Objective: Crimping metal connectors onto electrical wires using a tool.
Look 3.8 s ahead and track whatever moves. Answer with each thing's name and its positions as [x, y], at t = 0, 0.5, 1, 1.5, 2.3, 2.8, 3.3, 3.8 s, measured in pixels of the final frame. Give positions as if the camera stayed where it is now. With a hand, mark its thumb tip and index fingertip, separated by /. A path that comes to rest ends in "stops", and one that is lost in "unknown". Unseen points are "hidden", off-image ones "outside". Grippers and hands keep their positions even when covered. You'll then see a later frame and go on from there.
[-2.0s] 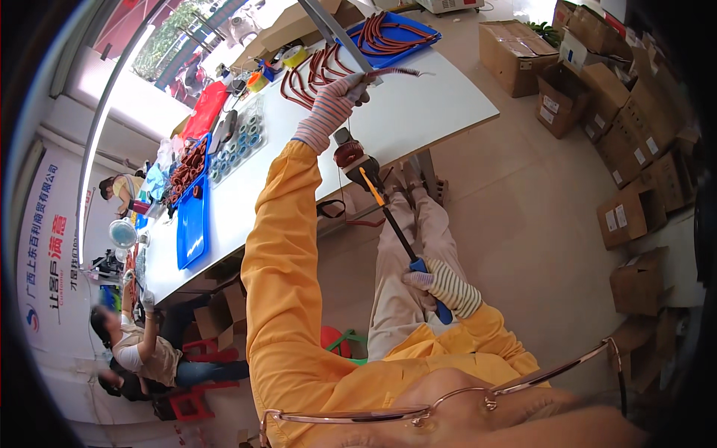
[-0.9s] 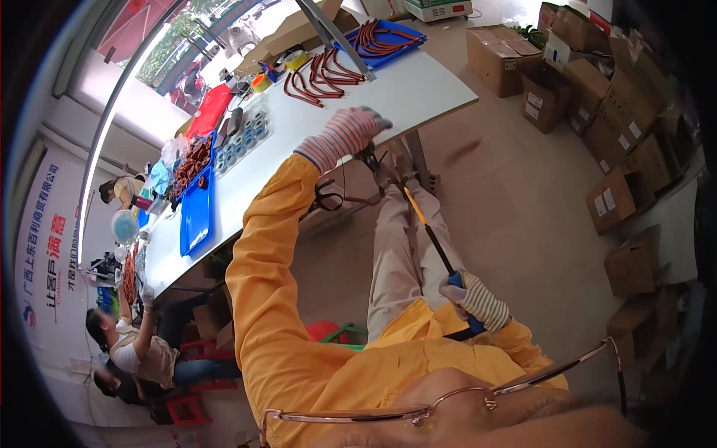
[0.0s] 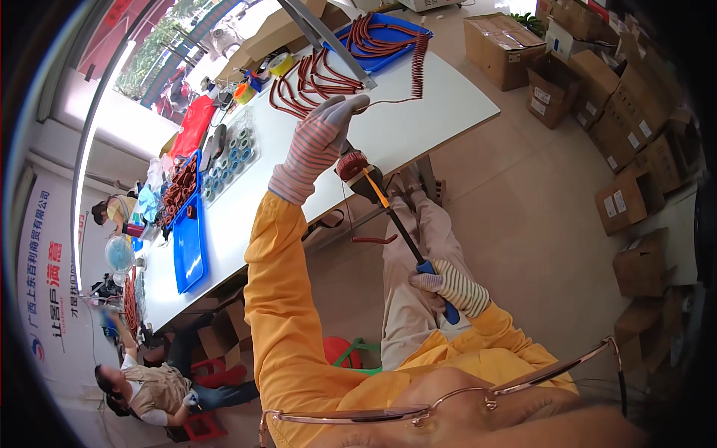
blue-handled hook tool with orange tip: [412, 248] [403, 241] [401, 263] [470, 307] [404, 247] [416, 284] [574, 348] [487, 294]
copper wire with coiled ends: [403, 100] [387, 73] hidden hidden [346, 109] [364, 129] [382, 149] [403, 175]
left hand: [348, 116]/[363, 98] [352, 105]/[360, 92] [313, 148]/[312, 138] [372, 188]/[396, 179] [348, 119]/[351, 115] [284, 166]/[288, 165] [370, 177]/[374, 167] [364, 175]/[382, 166]
right hand: [416, 278]/[427, 285] [407, 271]/[414, 278] [408, 276]/[417, 286] [477, 337]/[479, 333] [407, 272]/[418, 280] [424, 305]/[432, 315] [553, 368]/[550, 364] [485, 324]/[486, 322]

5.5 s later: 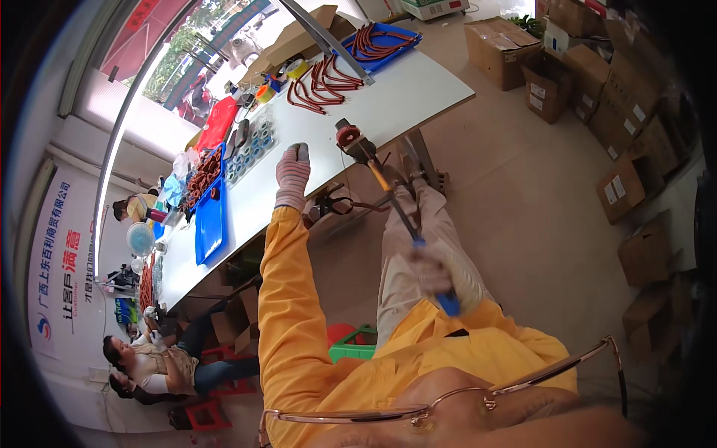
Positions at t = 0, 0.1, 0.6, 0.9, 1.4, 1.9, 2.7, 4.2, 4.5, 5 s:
blue-handled hook tool with orange tip: [413, 234] [445, 261] [438, 249] [400, 231] [400, 201] [387, 197] [481, 241] [356, 110] stops
copper wire with coiled ends: hidden hidden [458, 129] [427, 92] [388, 73] [305, 126] hidden [403, 106] [403, 106] [401, 88]
left hand: [316, 142]/[313, 145] [325, 144]/[314, 129] [398, 145]/[407, 139] [406, 106]/[410, 111] [379, 90]/[385, 95] [319, 132]/[326, 127] [378, 137]/[365, 126] [389, 124]/[373, 127] [388, 125]/[373, 126] [371, 123]/[356, 126]
right hand: [431, 248]/[426, 252] [454, 285]/[462, 295] [448, 275]/[455, 269] [418, 265]/[420, 260] [404, 228]/[405, 232] [396, 211]/[389, 219] [493, 265]/[501, 261] [391, 151]/[383, 167] [389, 156]/[391, 177] [348, 214]/[344, 207]

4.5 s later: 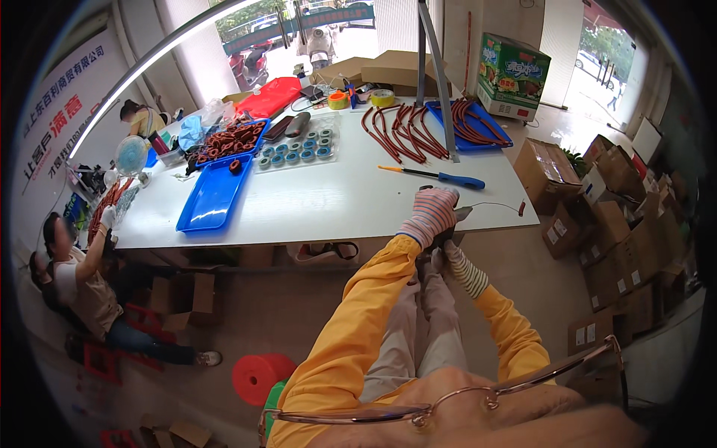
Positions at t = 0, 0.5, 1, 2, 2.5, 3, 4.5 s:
ring core wound with copper wire: hidden hidden [355, 301] [401, 275] [427, 198] [423, 200] [435, 204]
copper wire with coiled ends: [488, 204] [495, 187] [335, 344] [432, 266] [334, 231] [338, 208] [359, 198]
left hand: [465, 213]/[449, 205] [450, 202]/[432, 195] [365, 275]/[364, 288] [407, 280]/[404, 270] [431, 199]/[429, 187] [426, 201]/[426, 193] [430, 207]/[431, 198]
right hand: [451, 242]/[437, 260] [416, 293]/[414, 283] [406, 316]/[403, 298] [474, 235]/[460, 227] [430, 262]/[418, 261] [421, 250]/[402, 253] [412, 259]/[415, 252]

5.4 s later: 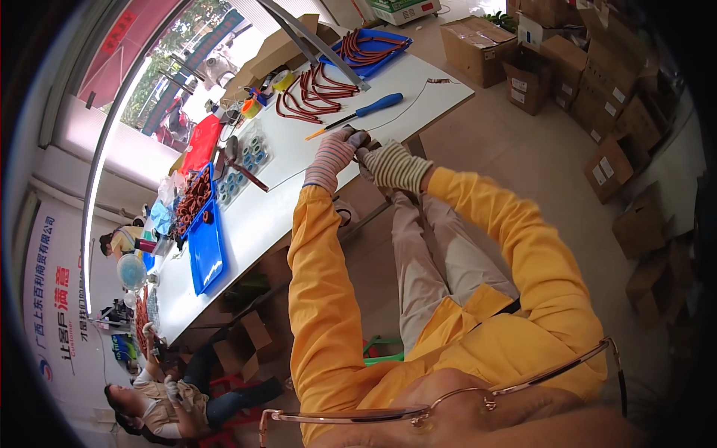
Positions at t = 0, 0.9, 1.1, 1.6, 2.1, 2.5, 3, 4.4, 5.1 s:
blue-handled hook tool with orange tip: [355, 115] [355, 115] [355, 115] [355, 115] [355, 115] [355, 115] [355, 115] [479, 225] [425, 212]
copper wire with coiled ends: [294, 176] [298, 176] [309, 170] [309, 170] [309, 170] [309, 170] [309, 170] [314, 182] [290, 155]
left hand: [359, 136]/[358, 135] [364, 134]/[358, 132] [381, 124]/[377, 113] [411, 124]/[422, 142] [418, 135]/[413, 136] [420, 124]/[416, 135] [426, 137]/[419, 137] [327, 173]/[337, 155] [302, 154]/[312, 137]
right hand: [363, 165]/[365, 159] [380, 152]/[384, 141] [388, 154]/[397, 144] [386, 178]/[391, 178] [388, 202]/[397, 199] [420, 93]/[413, 91] [411, 138]/[411, 135] [492, 242]/[484, 232] [460, 232]/[454, 211]

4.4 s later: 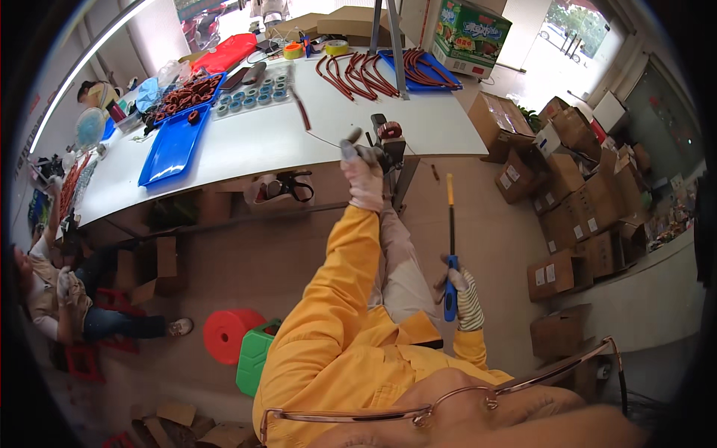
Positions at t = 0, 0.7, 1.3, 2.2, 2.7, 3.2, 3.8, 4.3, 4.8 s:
blue-handled hook tool with orange tip: [453, 246] [430, 212] [420, 161] [417, 196] [444, 293] [444, 220] [420, 180] [448, 286] [430, 198]
copper wire with coiled ends: [325, 140] [320, 105] hidden hidden [426, 215] [305, 129] [397, 102] [429, 214] [326, 86]
left hand: [343, 139]/[358, 130] [332, 111]/[348, 103] [377, 86]/[390, 87] [395, 92]/[402, 98] [401, 182]/[390, 154] [339, 125]/[342, 112] [388, 101]/[396, 108] [404, 182]/[409, 158] [348, 98]/[354, 91]
right hand: [453, 268]/[444, 259] [440, 242]/[437, 226] [441, 183]/[435, 176] [423, 225]/[421, 209] [452, 332]/[448, 315] [452, 251]/[456, 232] [435, 204]/[426, 192] [448, 332]/[447, 309] [444, 229]/[445, 208]

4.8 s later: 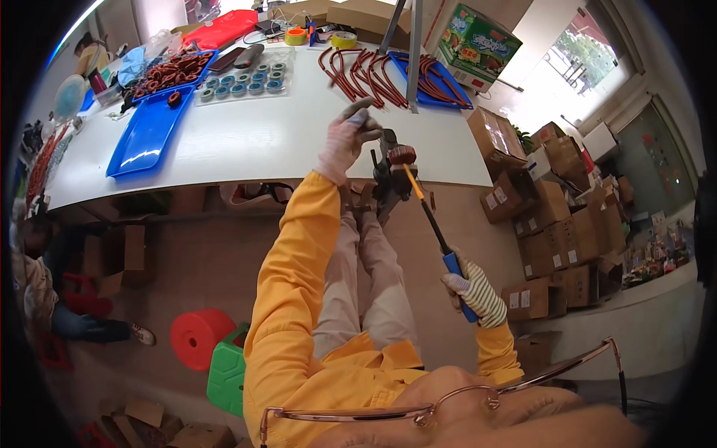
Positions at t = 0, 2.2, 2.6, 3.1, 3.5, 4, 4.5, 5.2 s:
blue-handled hook tool with orange tip: [441, 242] [436, 322] [441, 247] [417, 244] [430, 318] [424, 231] [418, 290] [423, 246]
copper wire with coiled ends: [338, 87] [416, 231] [397, 172] [375, 115] [395, 244] hidden hidden hidden
left hand: [362, 106]/[369, 99] [395, 200]/[412, 189] [384, 99]/[389, 88] [366, 128]/[371, 125] [393, 204]/[416, 197] [400, 112]/[405, 106] [345, 158]/[330, 141] [398, 102]/[404, 94]
right hand: [449, 275]/[451, 249] [433, 355]/[435, 333] [445, 284]/[439, 265] [421, 285]/[409, 273] [424, 355]/[426, 338] [427, 261]/[422, 245] [414, 329]/[410, 314] [426, 280]/[416, 266]

